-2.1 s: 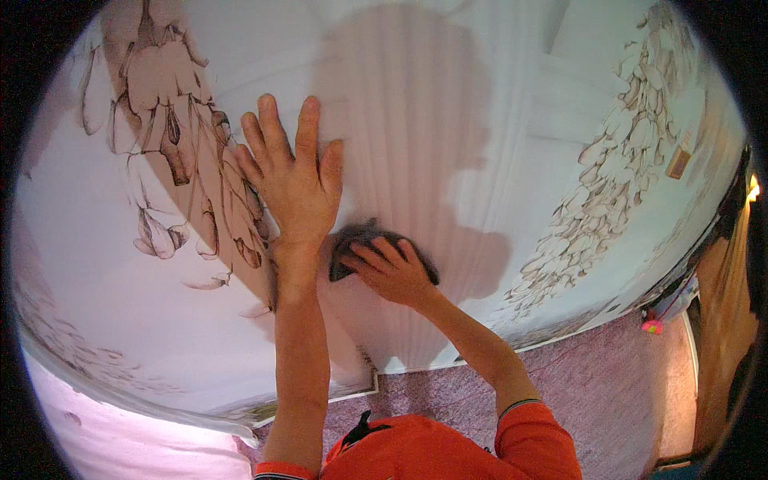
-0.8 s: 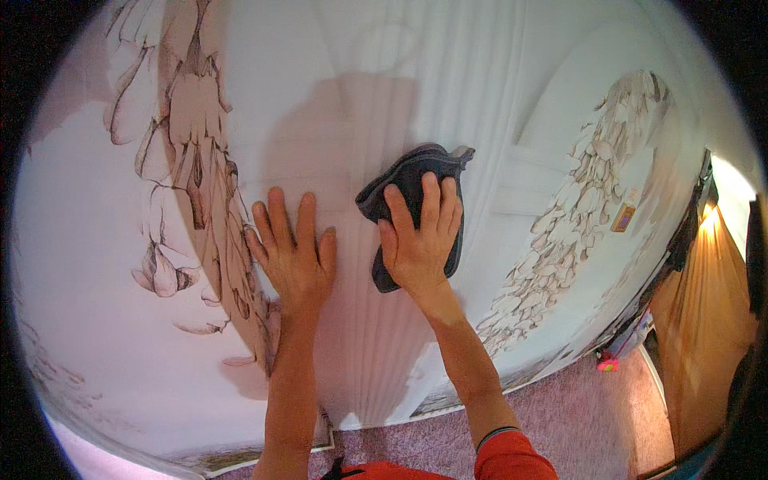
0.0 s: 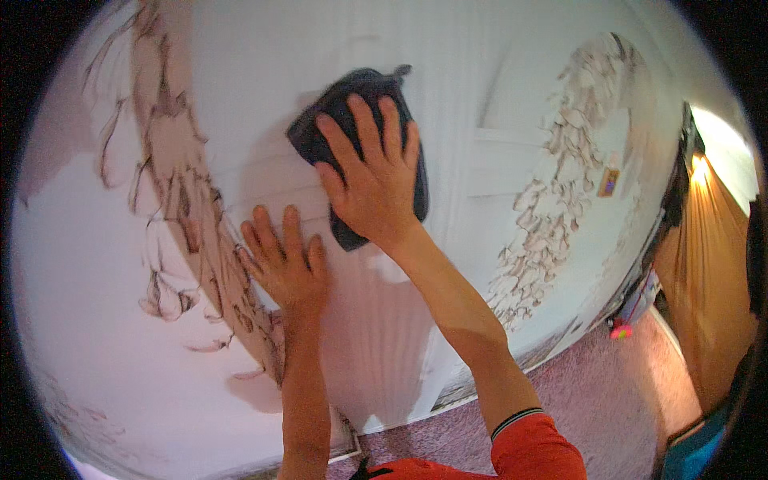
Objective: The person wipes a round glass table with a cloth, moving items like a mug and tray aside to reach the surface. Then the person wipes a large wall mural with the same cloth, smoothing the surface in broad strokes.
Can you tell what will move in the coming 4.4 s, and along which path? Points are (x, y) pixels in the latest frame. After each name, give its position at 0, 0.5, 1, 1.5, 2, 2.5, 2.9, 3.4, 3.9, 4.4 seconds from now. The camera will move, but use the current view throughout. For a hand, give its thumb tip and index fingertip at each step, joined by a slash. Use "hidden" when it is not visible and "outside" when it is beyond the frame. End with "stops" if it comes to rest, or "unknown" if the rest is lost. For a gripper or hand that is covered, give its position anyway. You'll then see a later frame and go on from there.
dark gray cloth: (364, 150) (393, 152) (399, 223) (379, 243) (376, 258) (390, 284) (383, 319) (406, 324) (438, 311) (435, 307)
left hand: (313, 236)/(288, 208) (320, 216)/(291, 186) (320, 207)/(290, 176) (313, 255)/(290, 228) (311, 256)/(290, 228) (317, 265)/(292, 238) (325, 272)/(300, 245) (330, 276)/(302, 252) (336, 279)/(306, 255) (340, 277)/(310, 251)
right hand: (326, 172)/(325, 127) (352, 168)/(356, 126) (362, 235)/(365, 200) (345, 253)/(349, 224) (343, 267)/(350, 242) (358, 290)/(368, 269) (358, 320)/(367, 304) (387, 320)/(403, 306) (434, 303)/(455, 293) (430, 298)/(452, 288)

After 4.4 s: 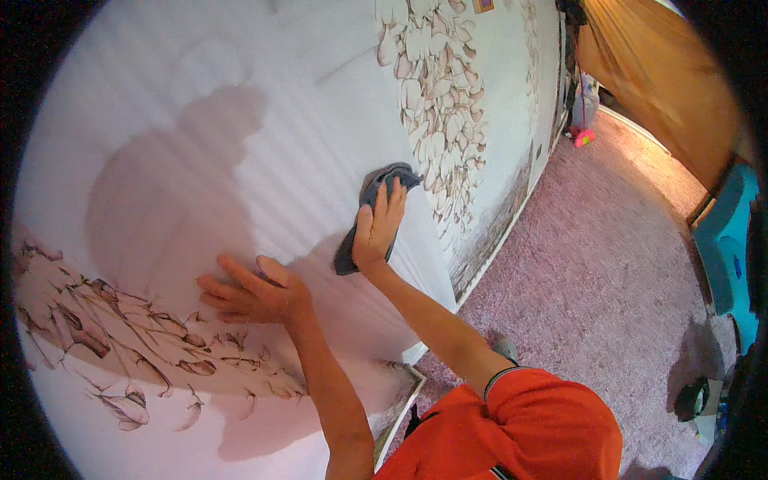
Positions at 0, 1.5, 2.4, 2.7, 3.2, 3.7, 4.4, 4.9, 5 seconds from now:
dark gray cloth: (376, 215) (334, 171) (280, 120) (320, 159) (343, 84) (327, 64) (259, 94) (231, 127) (235, 124)
left hand: (259, 257)/(217, 257) (283, 233)/(237, 239) (282, 225)/(237, 224) (261, 195)/(224, 180) (262, 192)/(225, 176) (264, 194)/(226, 178) (268, 202)/(233, 186) (270, 213)/(240, 198) (268, 214)/(236, 199)
right hand: (365, 210)/(379, 186) (322, 209)/(295, 199) (263, 165)/(237, 133) (294, 186)/(281, 150) (309, 91)/(325, 51) (289, 78)/(295, 33) (253, 139)/(220, 117) (234, 175)/(190, 168) (231, 174)/(190, 161)

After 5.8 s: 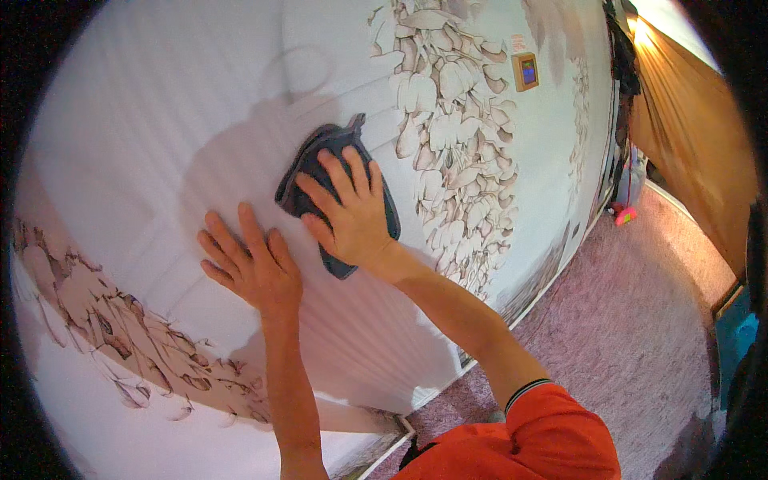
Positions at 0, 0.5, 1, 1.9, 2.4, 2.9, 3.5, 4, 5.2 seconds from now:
dark gray cloth: (341, 194) (380, 182) (410, 187) (389, 277) (404, 282) (421, 274) (440, 264) (413, 293) (436, 288)
left hand: (272, 227)/(243, 202) (293, 186)/(268, 154) (309, 186)/(284, 153) (356, 210)/(339, 175) (362, 228)/(352, 194) (389, 261)/(391, 229) (402, 258)/(407, 230) (404, 257)/(411, 230) (429, 263)/(447, 238)
right hand: (308, 214)/(303, 173) (341, 186)/(355, 146) (379, 183)/(399, 151) (370, 273)/(384, 249) (396, 272)/(414, 254) (414, 264)/(434, 248) (432, 256)/(449, 241) (404, 286)/(421, 272) (432, 275)/(448, 267)

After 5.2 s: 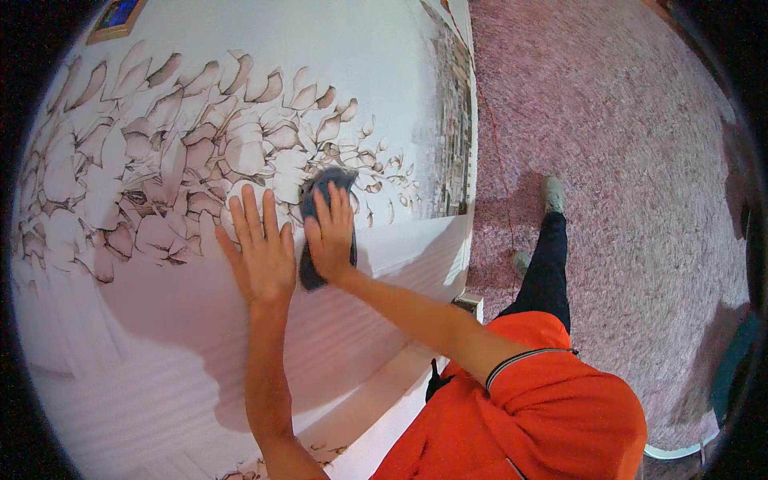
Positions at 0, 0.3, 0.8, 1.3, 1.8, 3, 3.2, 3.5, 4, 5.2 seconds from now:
dark gray cloth: (328, 224) (335, 223) (357, 184) (362, 172) (361, 200) (335, 147) (344, 191) (331, 154) (326, 176) (277, 123)
left hand: (286, 226)/(267, 191) (292, 219)/(276, 182) (314, 206)/(301, 169) (320, 205)/(309, 165) (319, 207)/(308, 167) (290, 204)/(268, 172) (292, 206)/(270, 175) (291, 204)/(271, 171) (268, 190)/(240, 159) (251, 211)/(225, 196)
right hand: (310, 221)/(318, 193) (318, 218)/(326, 190) (343, 178)/(355, 156) (346, 163)/(357, 141) (345, 191)/(354, 167) (317, 147)/(322, 118) (326, 191)/(331, 161) (313, 153)/(317, 125) (310, 178)/(312, 150) (263, 152)/(248, 131)

